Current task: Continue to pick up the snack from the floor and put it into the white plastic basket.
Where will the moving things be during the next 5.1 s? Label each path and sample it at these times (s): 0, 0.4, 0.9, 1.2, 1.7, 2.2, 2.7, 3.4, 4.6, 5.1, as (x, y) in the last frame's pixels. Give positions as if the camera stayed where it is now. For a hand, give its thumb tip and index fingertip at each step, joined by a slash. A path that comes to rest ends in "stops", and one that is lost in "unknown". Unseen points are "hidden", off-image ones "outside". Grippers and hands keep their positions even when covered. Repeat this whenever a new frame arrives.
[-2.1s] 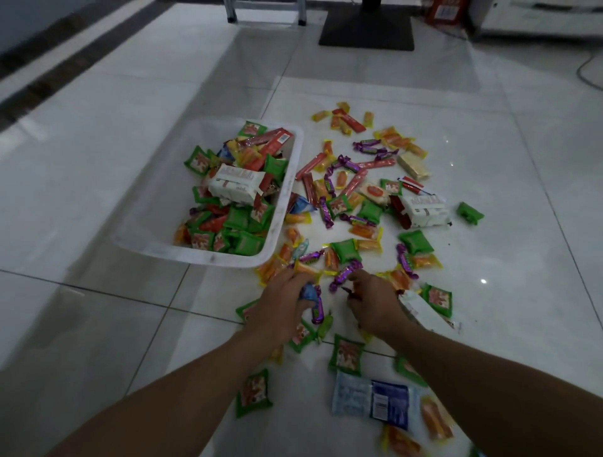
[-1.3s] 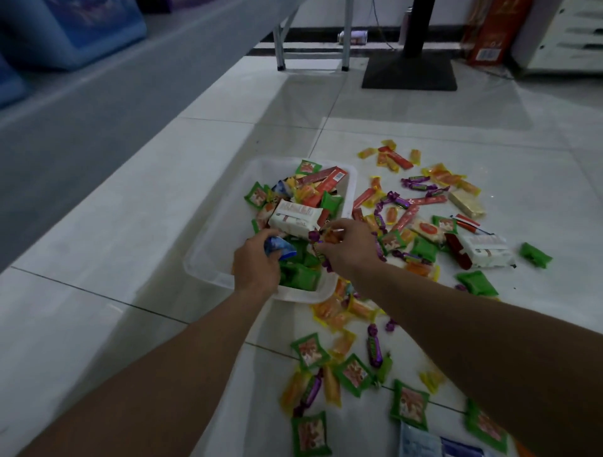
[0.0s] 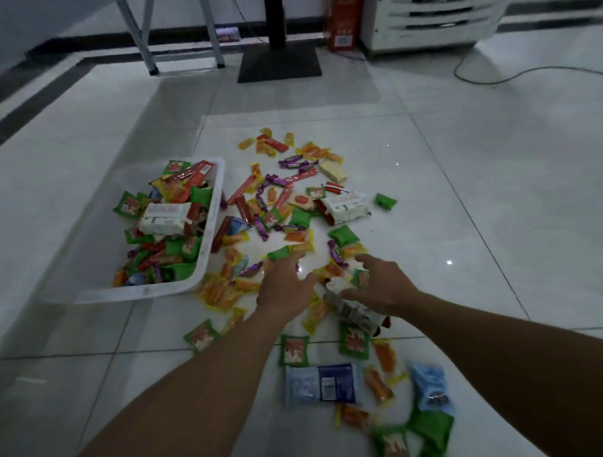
white and red snack carton: (356, 307) (348, 275) (368, 258) (365, 260) (346, 252) (271, 230) (176, 218) (151, 264) (162, 261) (162, 261)
orange candy in yellow wrapper: (316, 316) (316, 316) (316, 316) (316, 301) (297, 285) (213, 237) (138, 252) hidden hidden hidden
green square snack packet: (354, 339) (354, 339) (354, 339) (354, 339) (354, 339) (354, 339) (354, 339) (354, 339) (354, 339) (339, 317)
light blue snack pouch: (432, 388) (432, 388) (432, 388) (432, 388) (432, 388) (432, 388) hidden hidden (419, 375) (401, 327)
left hand: (316, 270)/(304, 250) (300, 283)/(290, 264) (328, 319)/(318, 281) (320, 306)/(317, 288) (299, 298)/(300, 280) (218, 245)/(215, 232) (144, 257)/(135, 241) (144, 269)/(125, 247) (359, 359)/(373, 324) (341, 320)/(346, 306)
right hand: (337, 292)/(353, 258) (347, 278)/(357, 257) (368, 253)/(384, 240) (365, 256)/(380, 243) (347, 246)/(363, 231) (274, 223)/(293, 208) (174, 212)/(193, 192) (187, 247)/(199, 215) (409, 401)/(418, 353) (391, 331)/(406, 321)

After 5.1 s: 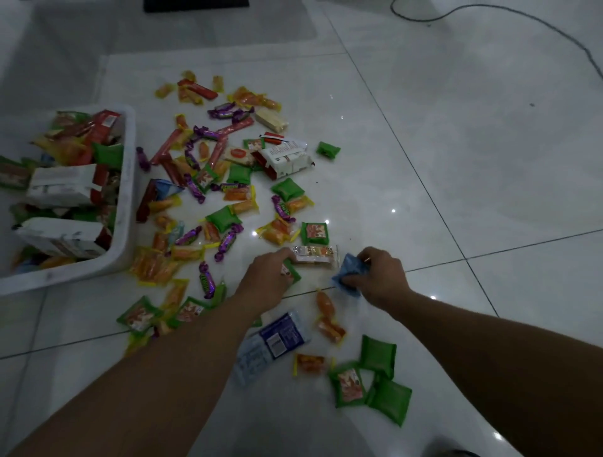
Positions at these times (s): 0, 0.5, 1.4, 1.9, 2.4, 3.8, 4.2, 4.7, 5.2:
green square snack packet: (289, 273) (207, 210) (13, 227) hidden hidden hidden hidden hidden hidden
light blue snack pouch: (351, 273) (262, 211) (72, 204) stops
green square snack packet: (255, 321) (255, 321) (255, 321) (255, 321) (255, 321) (246, 258) (205, 227) (21, 225) outside
orange candy in yellow wrapper: (325, 304) (325, 304) (325, 304) (325, 304) (325, 304) (311, 240) (265, 206) (145, 202) (61, 221)
left hand: (292, 276)/(296, 261) (212, 213)/(210, 198) (22, 228)/outside (166, 194)/(145, 173) (262, 238)/(247, 207) (252, 256)/(243, 254) (213, 223)/(203, 226) (41, 223)/(29, 217) outside
right hand: (342, 279)/(355, 267) (250, 215)/(261, 204) (85, 196)/(95, 177) (210, 196)/(220, 174) (302, 263)/(304, 218) (297, 250)/(299, 236) (253, 207)/(253, 194) (114, 209)/(130, 203) (25, 217)/(47, 213)

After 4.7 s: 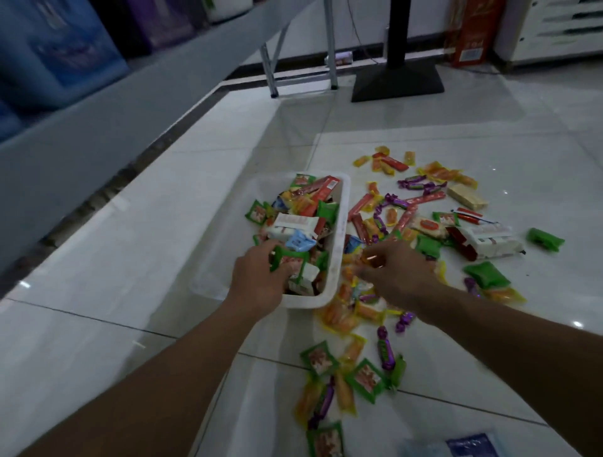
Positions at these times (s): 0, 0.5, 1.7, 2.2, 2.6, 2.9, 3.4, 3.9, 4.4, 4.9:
green square snack packet: (285, 259) (257, 270) hidden hidden hidden hidden hidden hidden hidden hidden
orange candy in yellow wrapper: (369, 261) (298, 260) (289, 259) stops
orange candy in yellow wrapper: (473, 323) (473, 323) (473, 323) (473, 323) (488, 321) (475, 323) (463, 324) (445, 289) (320, 265) (227, 260)
clear-wrapped snack bar and green packet: (523, 361) (523, 361) (523, 361) (523, 361) (520, 346) (517, 343) (527, 331) (505, 306) (394, 268) (301, 247)
left hand: (299, 261)/(290, 253) (245, 256)/(234, 244) (435, 272)/(418, 249) (477, 324)/(474, 292) (477, 331)/(492, 303) (476, 330)/(476, 313) (463, 326)/(463, 316) (444, 295)/(448, 284) (322, 272)/(322, 260) (236, 260)/(230, 255)
right hand: (351, 263)/(358, 260) (286, 252)/(293, 251) (504, 303)/(518, 269) (514, 365)/(513, 309) (509, 356)/(514, 309) (509, 357)/(512, 332) (518, 338)/(523, 326) (500, 319)/(500, 299) (384, 284)/(389, 264) (288, 262)/(292, 243)

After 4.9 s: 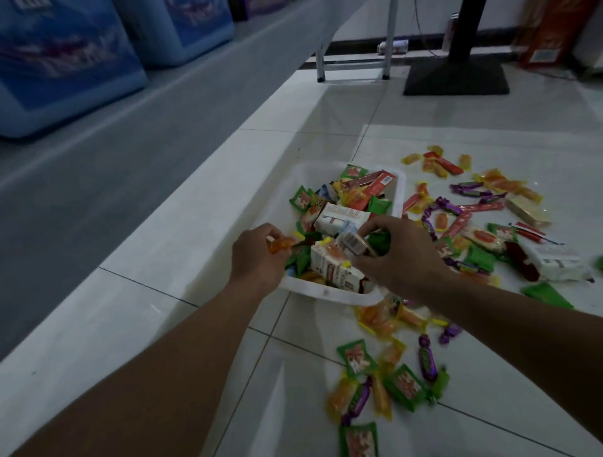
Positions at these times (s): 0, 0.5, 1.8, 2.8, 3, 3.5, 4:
orange candy in yellow wrapper: (281, 244) (292, 261) hidden hidden hidden hidden hidden
clear-wrapped snack bar and green packet: (361, 242) (328, 244) (311, 271) stops
green square snack packet: (357, 358) (357, 358) (357, 358) (357, 359) (359, 361) (366, 357) (377, 350)
green snack packet and orange candy: (406, 386) (406, 386) (406, 386) (396, 376) (393, 370) (408, 369) (434, 358)
left hand: (290, 245)/(285, 240) (290, 243)/(280, 229) (354, 353)/(337, 318) (366, 383)/(354, 341) (370, 391)/(359, 344) (368, 365)/(369, 330) (382, 362)/(382, 341)
right hand: (350, 256)/(357, 238) (321, 252)/(321, 236) (413, 392)/(397, 337) (401, 390)/(374, 343) (399, 388)/(384, 348) (404, 390)/(401, 348) (430, 385)/(425, 351)

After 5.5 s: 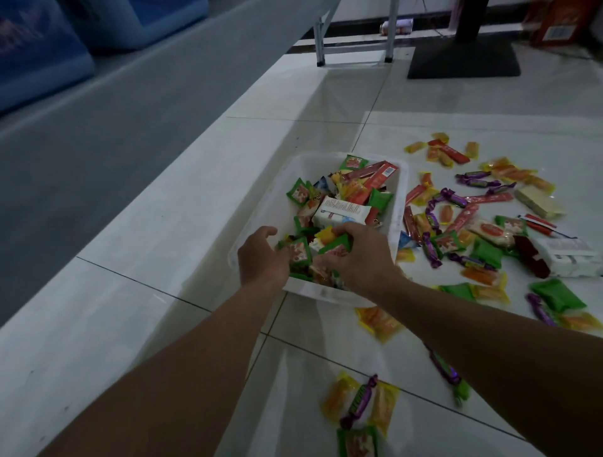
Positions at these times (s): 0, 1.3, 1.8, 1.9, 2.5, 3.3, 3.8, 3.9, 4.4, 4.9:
green snack packet and orange candy: (334, 249) (323, 278) stops
purple candy and orange candy: (352, 400) hidden hidden hidden (355, 391) (369, 381) (370, 372) (369, 367) (411, 338) (407, 262)
purple candy and green candy: (451, 376) (451, 376) (451, 376) (451, 376) (428, 358) (455, 366) (460, 360) (461, 357) (507, 339) (497, 273)
left hand: (284, 243)/(272, 226) (465, 341)/(441, 302) (427, 368)/(406, 328) (412, 379)/(392, 339) (363, 406)/(345, 369) (371, 392)/(370, 375) (379, 388)/(376, 380) (380, 383)/(379, 374) (422, 361)/(426, 343) (414, 285)/(424, 268)
right hand: (313, 258)/(325, 238) (494, 343)/(495, 301) (477, 374)/(477, 335) (463, 370)/(472, 337) (429, 373)/(439, 362) (458, 371)/(458, 368) (468, 366)/(458, 359) (471, 368)/(459, 357) (504, 350)/(503, 339) (485, 287)/(492, 273)

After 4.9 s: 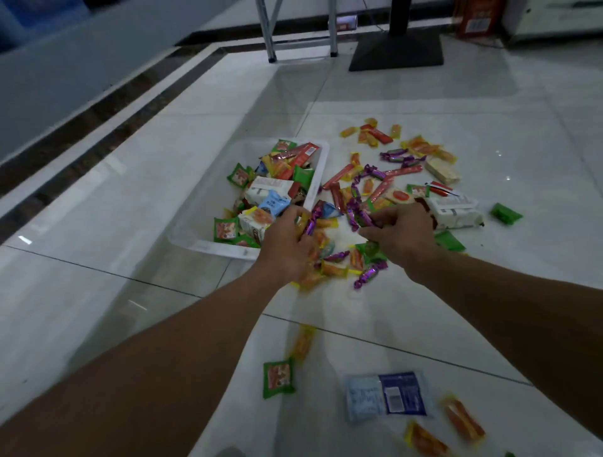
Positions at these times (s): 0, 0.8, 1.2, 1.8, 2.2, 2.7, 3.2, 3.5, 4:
purple candy and orange candy: (310, 221) (218, 200) (238, 201) stops
purple candy and green candy: (365, 218) (256, 177) (235, 186) hidden hidden hidden hidden hidden hidden
flat two-tone blue snack packet: (386, 395) (386, 395) (386, 395) (386, 395) (386, 395) (386, 395) (406, 396) (374, 370) (367, 355)
pair of orange wrapped candies: (446, 431) (446, 431) (446, 431) (446, 431) (446, 431) (446, 431) (446, 431) (422, 439) (415, 413)
left hand: (306, 234)/(312, 220) (218, 198)/(216, 193) (222, 201)/(213, 187) (298, 190)/(293, 176) (398, 261)/(393, 240) (393, 315)/(385, 288) (409, 423)/(406, 351) (373, 392)/(378, 345) (366, 371)/(373, 325)
right hand: (359, 230)/(365, 220) (252, 187)/(261, 179) (242, 178)/(252, 172) (337, 203)/(350, 192) (431, 258)/(445, 242) (420, 310)/(435, 292) (441, 404)/(470, 358) (413, 437)/(442, 387) (419, 417)/(413, 387)

